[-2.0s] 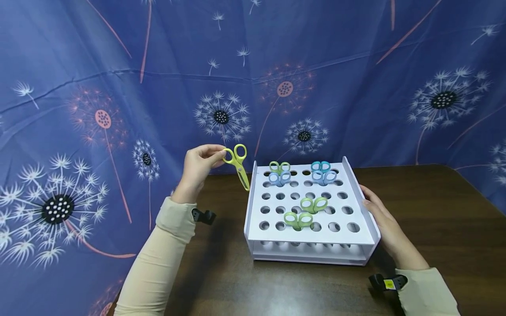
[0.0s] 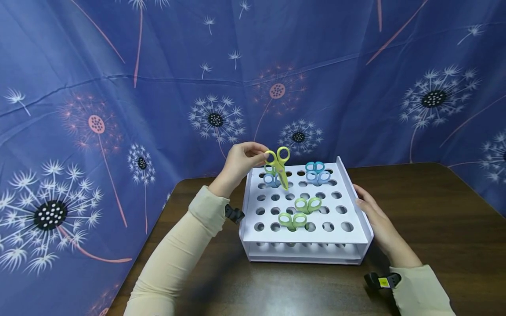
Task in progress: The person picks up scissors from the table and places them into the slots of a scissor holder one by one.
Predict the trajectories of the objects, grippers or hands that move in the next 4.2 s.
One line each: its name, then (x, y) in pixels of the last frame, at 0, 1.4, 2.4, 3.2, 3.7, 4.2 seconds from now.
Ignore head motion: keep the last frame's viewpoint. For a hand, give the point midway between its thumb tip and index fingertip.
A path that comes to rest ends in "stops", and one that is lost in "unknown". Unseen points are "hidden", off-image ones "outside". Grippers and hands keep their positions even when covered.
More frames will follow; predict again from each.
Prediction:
yellow scissors: (280, 166) (284, 174) (288, 184) (289, 192) stops
left hand: (273, 153) (279, 162) (286, 175) (288, 187) stops

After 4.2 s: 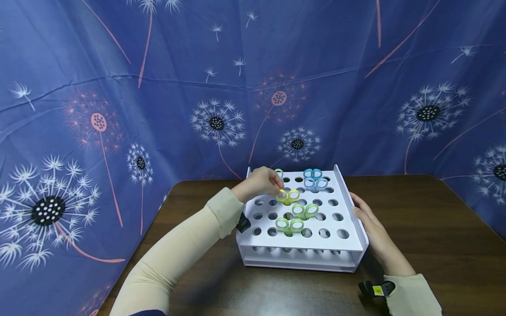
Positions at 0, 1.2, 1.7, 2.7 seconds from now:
left hand: (287, 194) (261, 188) (245, 189) (249, 197)

